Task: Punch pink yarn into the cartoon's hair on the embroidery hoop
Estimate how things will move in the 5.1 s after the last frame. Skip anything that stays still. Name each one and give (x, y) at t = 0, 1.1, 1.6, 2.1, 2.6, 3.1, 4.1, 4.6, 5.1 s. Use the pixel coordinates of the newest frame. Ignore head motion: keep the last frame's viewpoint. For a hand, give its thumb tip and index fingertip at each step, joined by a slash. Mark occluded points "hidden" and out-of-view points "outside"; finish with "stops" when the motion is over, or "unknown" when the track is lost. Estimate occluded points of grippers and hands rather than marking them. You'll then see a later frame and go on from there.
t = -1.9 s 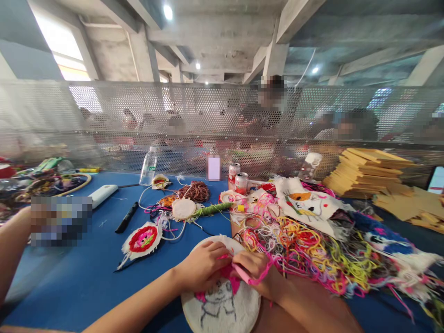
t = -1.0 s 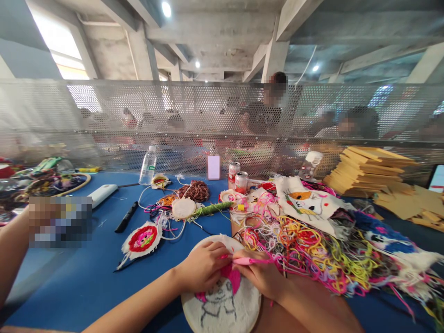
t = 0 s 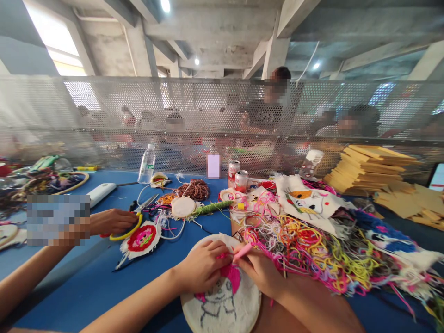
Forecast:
pink punch needle with yarn: (243, 252) (244, 254) (244, 254) (244, 255) (243, 257) (251, 256) (264, 264) (260, 269) (258, 267)
left hand: (223, 273)/(235, 266) (220, 274)/(234, 267) (221, 274)/(226, 274) (222, 273)/(227, 276) (212, 241)/(207, 238) (216, 238)/(208, 238) (216, 242)/(207, 231) stops
right hand: (237, 258)/(232, 258) (234, 261)/(233, 264) (235, 261)/(232, 265) (234, 262)/(233, 264) (234, 262)/(233, 266) (237, 265)/(234, 264) (252, 264)/(243, 258) (248, 265)/(235, 261) (244, 266)/(235, 267)

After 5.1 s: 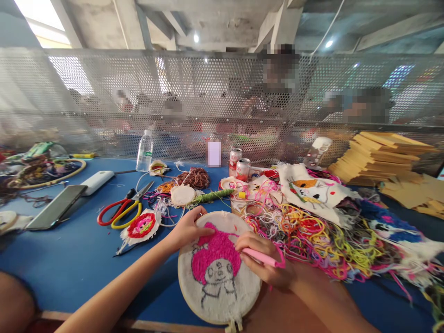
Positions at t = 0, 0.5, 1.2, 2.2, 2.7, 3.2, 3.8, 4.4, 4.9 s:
pink punch needle with yarn: (259, 256) (259, 251) (264, 256) (252, 264) (247, 262) (248, 251) (252, 250) (255, 250) (253, 255)
right hand: (244, 255)/(235, 255) (244, 254)/(237, 249) (249, 254)/(238, 249) (236, 253)/(229, 251) (238, 251)/(228, 250) (240, 250)/(235, 251) (242, 252)/(235, 248) (247, 251)/(236, 248) (247, 252)/(233, 249)

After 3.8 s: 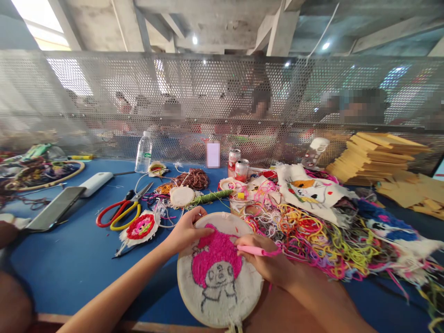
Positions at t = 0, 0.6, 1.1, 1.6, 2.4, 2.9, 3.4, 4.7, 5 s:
pink punch needle with yarn: (250, 250) (253, 250) (251, 255) (257, 256) (260, 256) (255, 260) (255, 268) (250, 247) (249, 244)
left hand: (215, 230)/(206, 221) (213, 227)/(205, 220) (213, 228)/(205, 219) (214, 226)/(205, 220) (214, 227)/(205, 219) (214, 227)/(205, 219) (214, 227)/(205, 219) (219, 249)/(231, 238) (219, 255)/(234, 249)
right hand: (241, 252)/(234, 249) (245, 251)/(235, 248) (246, 252)/(232, 249) (246, 256)/(237, 249) (250, 255)/(239, 252) (248, 254)/(237, 256) (248, 257)/(236, 257) (239, 250)/(238, 249) (239, 249)/(235, 249)

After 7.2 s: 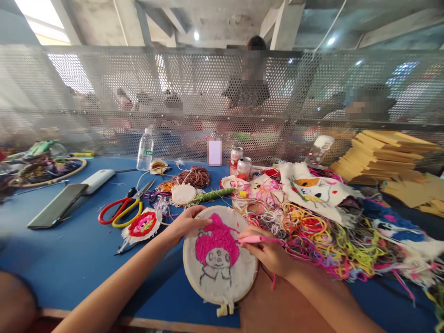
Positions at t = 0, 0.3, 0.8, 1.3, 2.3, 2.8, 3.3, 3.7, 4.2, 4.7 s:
pink punch needle with yarn: (250, 240) (255, 235) (259, 238) (259, 241) (260, 241) (262, 236) (260, 245) (258, 252) (267, 241) (267, 241)
left hand: (214, 221)/(212, 216) (210, 218)/(212, 210) (209, 218)/(211, 210) (209, 218)/(211, 209) (210, 217)/(211, 208) (210, 218)/(211, 208) (210, 218)/(213, 207) (210, 218)/(215, 204) stops
right hand: (244, 245)/(239, 245) (248, 241)/(240, 239) (249, 241)/(241, 238) (249, 244)/(242, 239) (249, 244)/(242, 239) (253, 240)/(245, 237) (250, 243)/(243, 241) (251, 245)/(240, 242) (255, 242)/(246, 237) (255, 243)/(248, 238)

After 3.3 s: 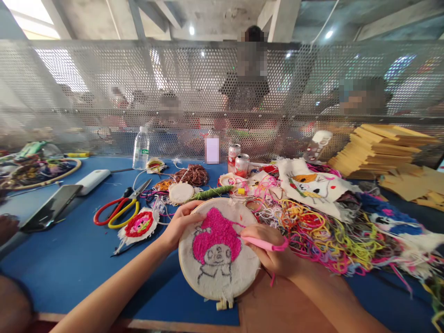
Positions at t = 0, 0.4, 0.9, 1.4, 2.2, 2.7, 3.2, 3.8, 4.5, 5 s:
pink punch needle with yarn: (258, 243) (256, 250) (265, 239) (266, 239) (260, 240) (251, 250) (258, 253) (250, 232) (251, 234) (242, 225)
left hand: (207, 217)/(210, 206) (207, 217)/(212, 202) (208, 217)/(213, 204) (208, 216)/(213, 203) (208, 217)/(214, 203) (208, 218)/(214, 204) (208, 218)/(213, 204) (207, 220)/(209, 214) (223, 247)/(237, 235) (223, 248)/(233, 237)
right hand: (248, 241)/(241, 239) (249, 243)/(238, 241) (253, 241)/(245, 236) (254, 241)/(246, 237) (250, 241)/(243, 239) (247, 241)/(237, 240) (247, 242)/(240, 239) (240, 237)/(237, 238) (241, 238)/(236, 237) (238, 231)/(235, 232)

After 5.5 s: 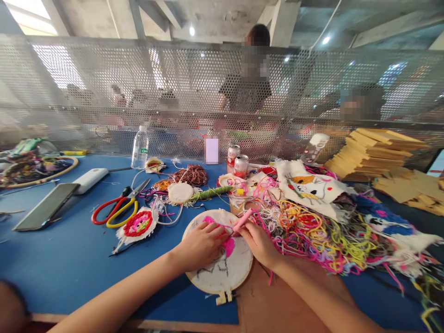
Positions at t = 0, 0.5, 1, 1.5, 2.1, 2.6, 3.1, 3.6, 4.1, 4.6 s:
embroidery hoop with cartoon fabric: (218, 252) (218, 252) (217, 252) (222, 246) (224, 235) stops
pink punch needle with yarn: (241, 221) (244, 221) (243, 230) (242, 227) (249, 220) (253, 229) (254, 228) stops
left hand: (222, 248)/(233, 237) (220, 247)/(234, 236) (206, 218)/(198, 217) (206, 215)/(209, 208) (211, 222)/(210, 195) (206, 220)/(209, 193) stops
right hand: (239, 228)/(233, 225) (241, 228)/(234, 227) (241, 234)/(234, 236) (241, 234)/(236, 235) (247, 226)/(242, 226) (248, 234)/(242, 234) stops

